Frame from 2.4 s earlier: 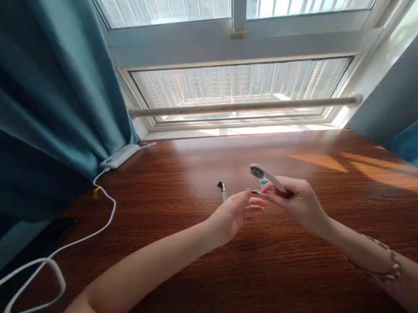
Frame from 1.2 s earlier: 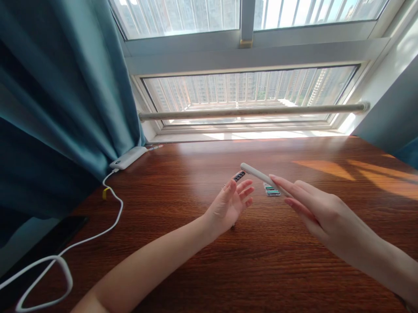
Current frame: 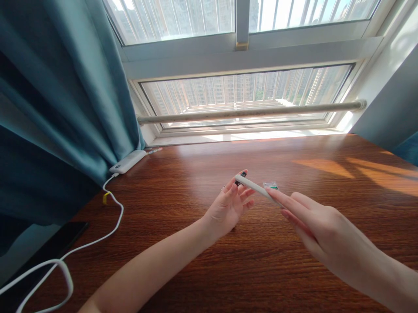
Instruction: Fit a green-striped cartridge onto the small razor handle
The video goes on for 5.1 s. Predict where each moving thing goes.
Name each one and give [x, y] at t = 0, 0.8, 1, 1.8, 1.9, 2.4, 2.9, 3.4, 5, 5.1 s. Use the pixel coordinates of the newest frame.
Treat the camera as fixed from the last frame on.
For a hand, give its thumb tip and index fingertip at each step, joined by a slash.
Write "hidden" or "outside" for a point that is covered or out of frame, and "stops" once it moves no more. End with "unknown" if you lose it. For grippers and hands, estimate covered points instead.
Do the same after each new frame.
white toothbrush: [266, 193] [278, 179] [270, 188] [276, 178] [276, 177] [275, 190] [270, 197] [276, 188] hidden [281, 188]
green-striped razor cartridge: [241, 177] [240, 178] [238, 178] [242, 184] [242, 184] [263, 202] [262, 204] [263, 205] [244, 193] [245, 190]
left hand: [237, 185]/[243, 173] [246, 191]/[240, 170] [243, 190]/[238, 170] [242, 197]/[243, 172] [242, 195]/[242, 173] [253, 200]/[275, 206] [253, 201]/[272, 211] [251, 198]/[273, 210] [241, 197]/[246, 185] [241, 198]/[246, 186]
right hand: [292, 213]/[270, 188] [306, 201]/[284, 177] [304, 204]/[277, 186] [307, 198]/[284, 178] [306, 195]/[285, 177] [275, 205]/[270, 206] [274, 208]/[268, 211] [276, 209]/[270, 214] unknown

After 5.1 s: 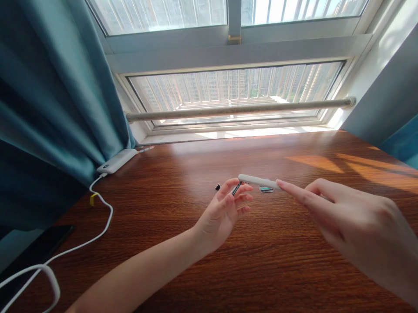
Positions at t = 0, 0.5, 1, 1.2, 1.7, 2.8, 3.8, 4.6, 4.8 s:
white toothbrush: [272, 184] [274, 181] [270, 187] [272, 185] [267, 187] hidden [258, 202] [283, 175] [280, 176]
green-striped razor cartridge: [236, 188] [238, 188] [240, 189] [241, 189] [241, 187] [245, 191] [259, 219] [263, 206] [262, 206]
left hand: [232, 195]/[238, 183] [231, 196]/[240, 183] [239, 194]/[240, 184] [245, 197]/[240, 182] [247, 200]/[240, 178] [250, 203]/[247, 189] [260, 225]/[264, 223] [260, 217]/[261, 217] [260, 217]/[264, 216]
right hand: [320, 206]/[283, 185] [315, 203]/[284, 180] [312, 204]/[280, 184] [311, 202]/[280, 184] [299, 193]/[275, 184] unknown

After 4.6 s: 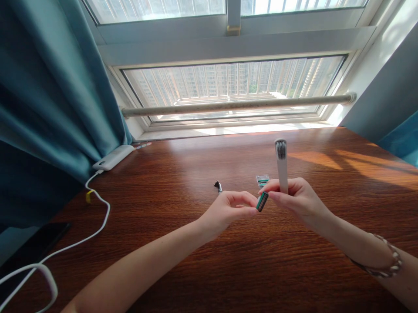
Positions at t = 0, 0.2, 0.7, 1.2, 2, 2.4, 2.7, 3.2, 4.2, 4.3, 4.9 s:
white toothbrush: [283, 171] [280, 172] [262, 170] [262, 170] [261, 169] [254, 178] [250, 185] [258, 182] [257, 175] [254, 179] [258, 175]
green-striped razor cartridge: [262, 202] [261, 203] [235, 173] [234, 171] [240, 174] [253, 189] [253, 194] [254, 194] [229, 176] [229, 178] [231, 178]
left hand: [260, 213]/[261, 213] [260, 213]/[263, 212] [233, 181]/[235, 179] [232, 180]/[233, 179] [239, 184]/[240, 185] [251, 199]/[253, 202] [253, 202]/[254, 204] [254, 202]/[260, 193] [223, 174]/[234, 182] [223, 174]/[234, 181] [227, 175]/[236, 181]
right hand: [267, 195]/[261, 195] [266, 196]/[259, 195] [274, 179]/[266, 166] [272, 178]/[266, 166] [268, 180]/[264, 168] [255, 201]/[255, 184] [256, 202]/[254, 183] [255, 200]/[253, 197] [264, 185]/[257, 174] stops

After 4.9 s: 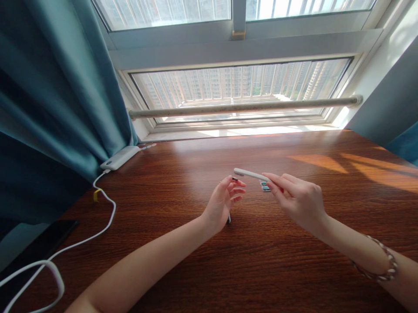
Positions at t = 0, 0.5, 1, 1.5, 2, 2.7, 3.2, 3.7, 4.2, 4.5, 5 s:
white toothbrush: [262, 177] [261, 179] [263, 183] [261, 183] [264, 175] [265, 194] [268, 193] [269, 220] [267, 249] [259, 247] [261, 188]
green-striped razor cartridge: [235, 180] [237, 180] [236, 181] [239, 187] [239, 187] [254, 205] [255, 203] [257, 201] [257, 205] [255, 204] [240, 186]
left hand: [230, 177]/[240, 183] [235, 180]/[239, 179] [239, 189]/[238, 175] [240, 192]/[240, 180] [241, 191]/[244, 184] [255, 205]/[261, 212] [253, 204]/[264, 205] [251, 198]/[267, 205] [252, 202]/[266, 209] [251, 202]/[259, 202] [244, 195]/[243, 180]
right hand: [269, 186]/[263, 176] [270, 186]/[264, 177] [275, 188]/[267, 181] [273, 191]/[264, 181] [272, 185]/[266, 178] [259, 216]/[251, 206] [259, 210]/[255, 211] [262, 205]/[254, 200] [266, 211]/[259, 201] [261, 214]/[259, 197] [266, 188]/[272, 195]

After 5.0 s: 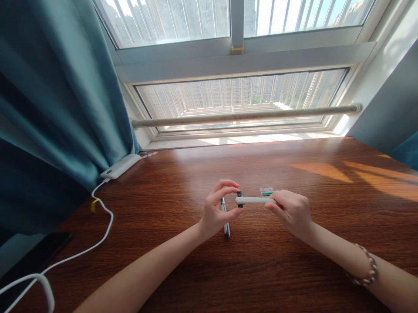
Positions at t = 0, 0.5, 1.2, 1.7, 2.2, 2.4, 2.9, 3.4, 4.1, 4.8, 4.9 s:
white toothbrush: [261, 200] [273, 176] [258, 195] [254, 209] [273, 221] stops
green-striped razor cartridge: [240, 199] [243, 200] [233, 190] [229, 187] [246, 201] [253, 209] [264, 193] [276, 182] [268, 196] [260, 203] [258, 200]
clear plastic cartridge case: [267, 192] [267, 192] [267, 192] [267, 192] [267, 192] [267, 192] [267, 192] [267, 192] [266, 213] [262, 211] [261, 209]
green-striped razor cartridge: [267, 193] [267, 193] [267, 193] [267, 193] [267, 193] [267, 193] [267, 193] [267, 193] [264, 211] [261, 210] [260, 208]
green-striped razor cartridge: [270, 199] [270, 199] [270, 199] [270, 199] [270, 199] [270, 199] [270, 199] [270, 199] [265, 218] [263, 218] [262, 216]
left hand: [244, 209]/[242, 193] [247, 209]/[244, 194] [228, 185]/[242, 196] [223, 183]/[237, 194] [239, 197]/[254, 208] [245, 204]/[261, 216] [254, 209]/[261, 213] [272, 211]/[268, 191] [266, 229]/[257, 203] [262, 229]/[254, 202] [261, 227]/[253, 201]
right hand: [267, 201]/[273, 208] [277, 181]/[275, 198] [266, 200]/[259, 197] [269, 213]/[260, 207] [259, 214]/[252, 201] [258, 219]/[254, 205] [266, 198]/[263, 194] [277, 184]/[274, 182] [270, 201]/[264, 196] [266, 205]/[256, 198] [269, 201]/[258, 196]

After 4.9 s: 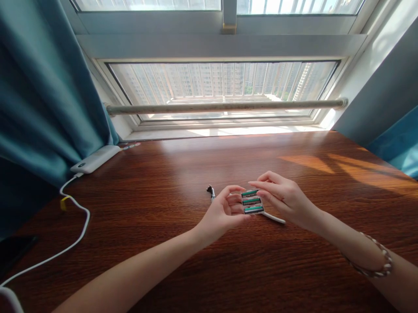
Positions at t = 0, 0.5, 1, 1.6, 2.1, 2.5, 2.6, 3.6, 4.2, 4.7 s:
green-striped razor cartridge: [251, 201] [251, 200] [251, 200] [254, 206] [255, 208] [265, 197] [265, 198] hidden hidden hidden
green-striped razor cartridge: [253, 209] [253, 208] [252, 209] [257, 215] [257, 218] [253, 213] [253, 212] [253, 212] [253, 212] [254, 215]
left hand: [253, 220]/[244, 193] [252, 219]/[244, 192] [251, 217]/[244, 191] [255, 225]/[250, 195] [256, 228]/[252, 198] [252, 220]/[247, 195] [252, 220]/[247, 195] [253, 220]/[248, 194] [253, 220]/[248, 194] [255, 223]/[250, 195]
right hand: [261, 193]/[250, 188] [265, 191]/[255, 192] [261, 203]/[259, 207] [260, 203]/[257, 207] [260, 204]/[260, 207] [266, 194]/[268, 197] [266, 195]/[268, 198] [256, 208]/[253, 214] [256, 209]/[254, 216] [260, 217]/[257, 218]

